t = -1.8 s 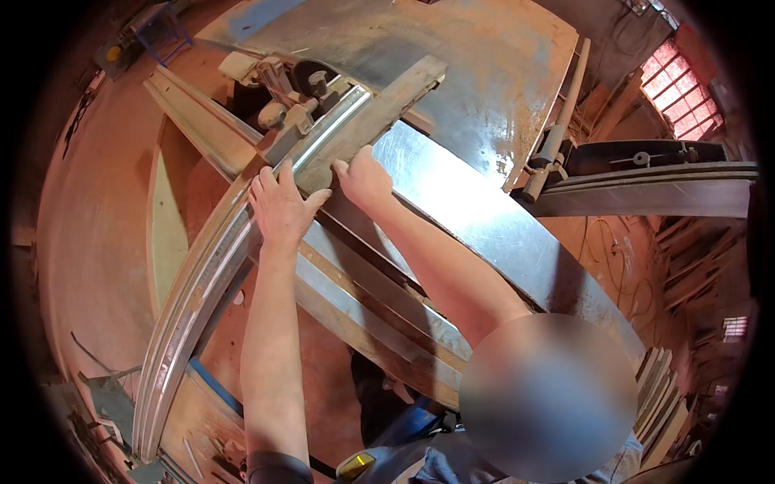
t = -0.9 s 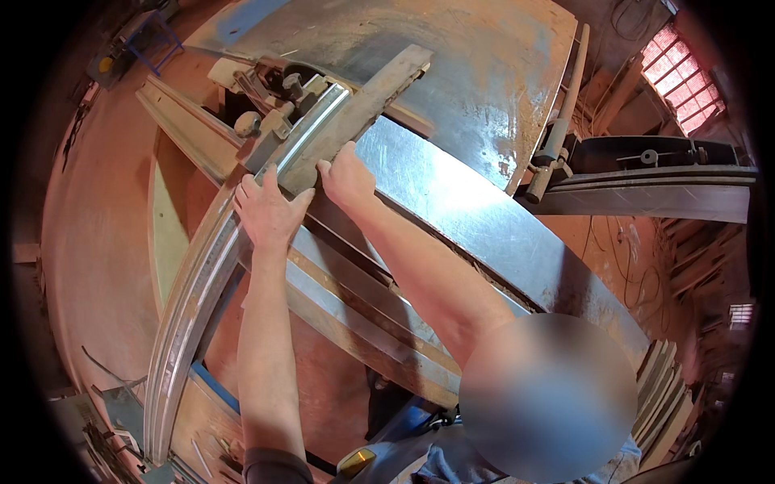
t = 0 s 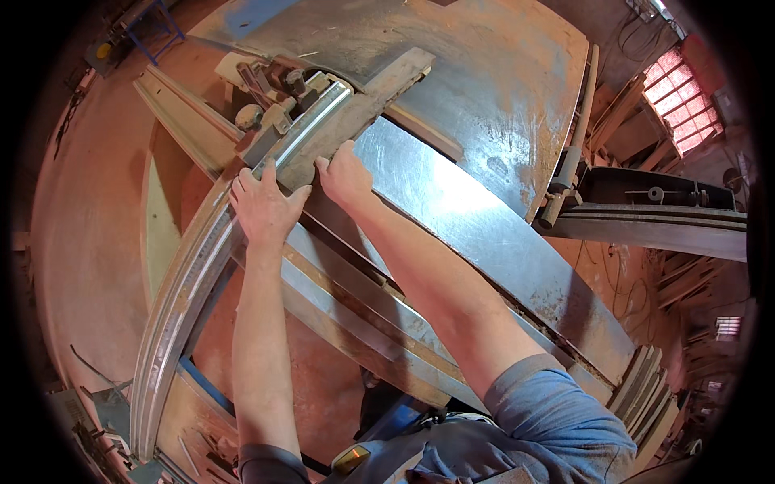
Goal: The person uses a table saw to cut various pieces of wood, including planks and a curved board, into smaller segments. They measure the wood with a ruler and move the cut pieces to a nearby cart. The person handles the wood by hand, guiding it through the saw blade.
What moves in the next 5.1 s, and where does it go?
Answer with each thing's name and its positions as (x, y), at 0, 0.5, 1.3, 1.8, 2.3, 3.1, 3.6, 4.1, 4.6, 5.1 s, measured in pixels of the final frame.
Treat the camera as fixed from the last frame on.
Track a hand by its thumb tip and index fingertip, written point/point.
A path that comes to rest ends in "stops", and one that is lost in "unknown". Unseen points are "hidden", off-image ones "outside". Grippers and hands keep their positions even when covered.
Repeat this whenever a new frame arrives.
rough wood block: (325, 140) (322, 139) (319, 138) (330, 138) (323, 221) (298, 412) outside outside outside outside
short wood offcut: (398, 75) (398, 75) (398, 75) (389, 82) (443, 111) (483, 340) (387, 461) outside outside outside
saw sliding table with fence: (381, 266) (376, 260) (405, 367) stops
left hand: (302, 190)/(271, 161) (300, 187)/(269, 159) (292, 185)/(268, 158) (307, 191)/(296, 170) (300, 273)/(282, 233) (326, 434)/(276, 425) outside outside outside outside
right hand: (319, 161)/(345, 157) (315, 158)/(342, 154) (395, 130)/(404, 128) (422, 83)/(399, 61) (481, 121)/(471, 99) (483, 330)/(505, 294) (413, 454)/(384, 431) outside outside outside

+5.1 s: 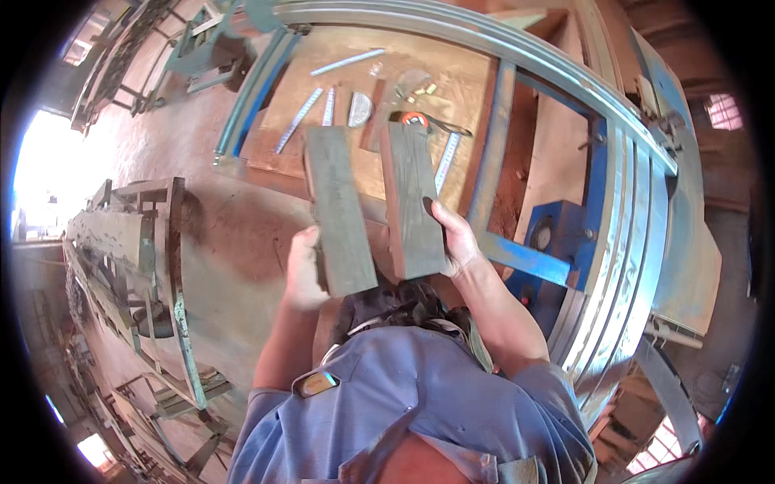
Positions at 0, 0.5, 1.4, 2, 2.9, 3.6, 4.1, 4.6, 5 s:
rough wood block: (339, 211) (277, 166) (143, 48) hidden hidden hidden hidden hidden hidden
short wood offcut: (413, 201) (291, 169) hidden hidden hidden hidden hidden hidden hidden
left hand: (312, 224)/(349, 221) (274, 194)/(285, 171) (146, 51)/(147, 59) (205, 172)/(206, 166) (234, 322)/(233, 306) (203, 350)/(183, 322) (199, 302)/(200, 297) (158, 289)/(170, 283) (154, 281)/(164, 276)
right hand: (437, 198)/(398, 204) (308, 166)/(310, 166) (276, 128)/(283, 125) (262, 153)/(264, 157) (244, 293)/(245, 297) (189, 321)/(195, 322) (192, 247)/(191, 253) (153, 199)/(159, 203) (150, 216)/(163, 216)

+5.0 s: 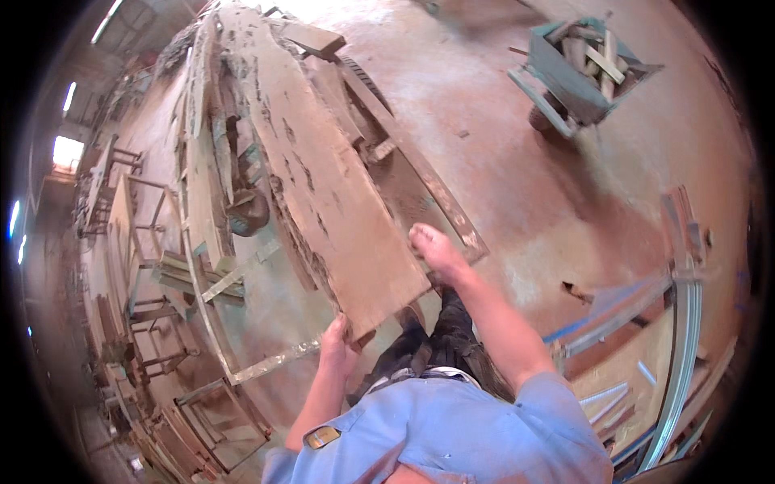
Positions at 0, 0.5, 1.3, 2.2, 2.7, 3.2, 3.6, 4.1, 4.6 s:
long live-edge slab: (315, 169) (317, 163) (312, 162) (311, 156) stops
reddish wood strip: (335, 103) (335, 103) (344, 102) (367, 113) (378, 118) (339, 146) (348, 185) (324, 218) (315, 223)
left hand: (340, 313)/(352, 307) (340, 331)/(353, 322) (331, 336)/(339, 326) (333, 340)/(345, 330) (321, 337)/(312, 333) (392, 207)/(376, 189) (372, 236)/(374, 221) (329, 246)/(349, 240) (312, 251)/(339, 239)
right hand: (410, 233)/(412, 230) (392, 244)/(384, 253) (368, 143)/(384, 140) (394, 145)/(387, 160) (422, 167)/(414, 186) (397, 243)/(404, 209) (389, 280)/(394, 225) (374, 310)/(364, 271) (424, 236)/(421, 223)

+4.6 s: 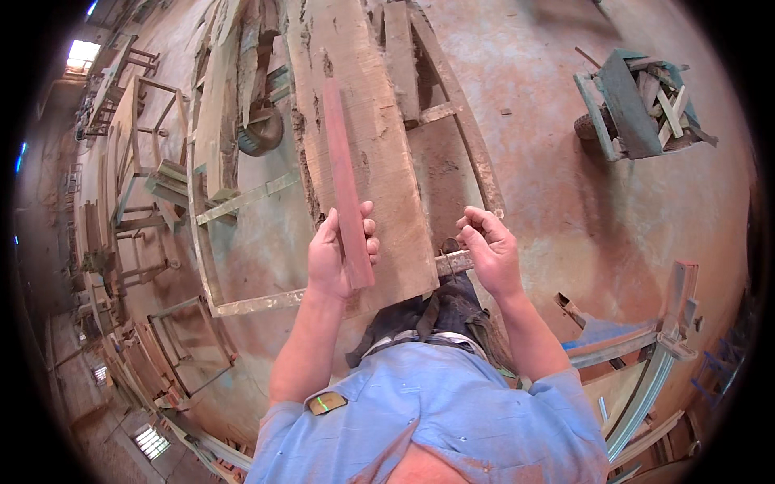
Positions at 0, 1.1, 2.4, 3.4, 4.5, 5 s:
reddish wood strip: (346, 184) (308, 241) (325, 184) (304, 216) (302, 226) (306, 231)
flat wood plank: (401, 63) (400, 56) (377, 160) (342, 199) stops
thin wood strip: (389, 20) (389, 20) hidden (372, 46) (468, 128) (478, 188)
left hand: (333, 210)/(368, 205) (319, 297)/(317, 287) (368, 247)/(358, 226) (342, 292)/(328, 268) (327, 295)/(321, 269) (326, 290)/(323, 263)
right hand: (463, 230)/(463, 214) (391, 93)/(409, 95) (389, 179)/(392, 163) (357, 90)/(359, 101) (484, 204)/(502, 178) (487, 225)/(476, 228)

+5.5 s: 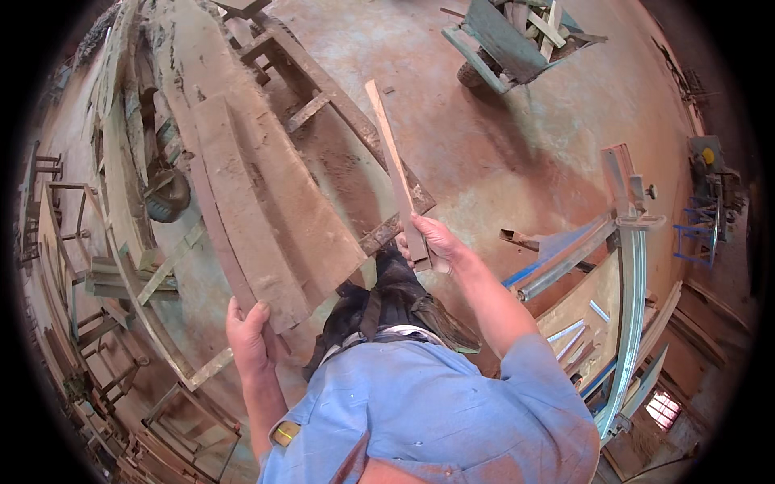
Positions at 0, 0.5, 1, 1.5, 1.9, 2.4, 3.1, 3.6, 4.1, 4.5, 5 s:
reddish wood strip: (224, 248) (222, 235) (212, 226) (231, 256) (255, 286) (247, 299) (394, 328) (538, 344) (554, 320) (567, 328) (577, 307)
flat wood plank: (246, 218) (246, 218) (246, 218) (246, 218) (275, 224) (326, 255) hidden hidden hidden hidden hidden
thin wood strip: (397, 175) (417, 156) (550, 18) (550, 18) hidden hidden hidden hidden hidden hidden hidden
left hand: (261, 303)/(252, 281) (256, 307)/(246, 282) (264, 307)/(251, 286) (267, 301)/(260, 281) (281, 319)/(280, 297) (245, 332)/(271, 319) (388, 391)/(386, 365) (505, 378)/(508, 356) (504, 354)/(523, 330) (522, 359)/(543, 336) (529, 339)/(541, 317)
right hand: (413, 211)/(400, 227) (428, 196)/(425, 216) (567, 46)/(562, 54) (341, 271)/(338, 237) (307, 293)/(309, 286) (374, 326)/(362, 313) (452, 334)/(443, 324) (516, 374)/(515, 368) (547, 392)/(553, 388) (565, 372)/(579, 370) (583, 388)/(581, 379)

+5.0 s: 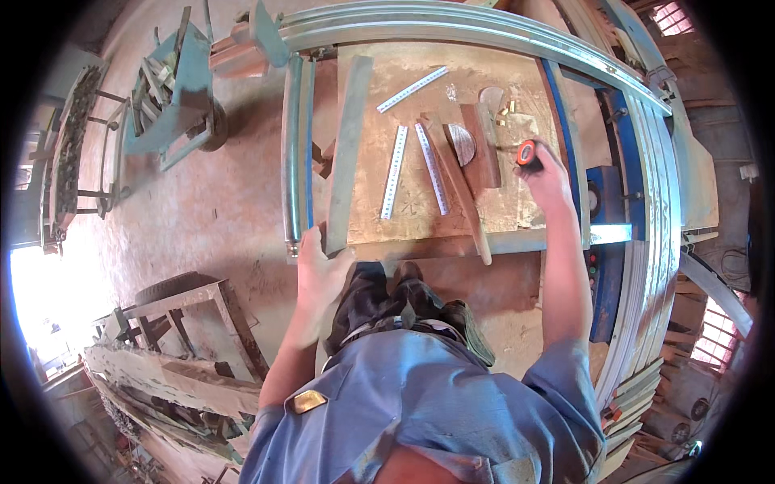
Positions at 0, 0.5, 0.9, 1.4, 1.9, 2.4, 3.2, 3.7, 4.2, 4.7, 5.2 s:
reddish wood strip: (345, 157) (350, 158) (342, 161) (328, 169) (355, 183) (357, 191) (354, 197) (355, 213) (367, 216) stops
orange and black tape measure: (528, 154) (506, 174) (517, 183) stops
short metal ruler: (394, 172) (394, 172) (394, 170) (401, 176) (367, 183) (369, 188) (365, 193) (368, 186) (382, 183) stops
left hand: (345, 251)/(325, 225) (360, 244)/(350, 222) (354, 249)/(343, 227) (342, 263)/(326, 243) (354, 279)/(341, 254) (356, 283)/(343, 266) (355, 286)/(344, 272) (363, 282)/(353, 255) (353, 278)/(364, 252) stops
right hand: (536, 147)/(525, 141) (503, 177)/(516, 164) (391, 176)/(408, 172) (397, 163)/(392, 168) (381, 191)/(377, 193) (384, 193)/(380, 196) (382, 198)/(368, 191) (386, 192)/(372, 184) (399, 188)/(387, 187) (401, 190)/(385, 181) (394, 191)/(382, 184)

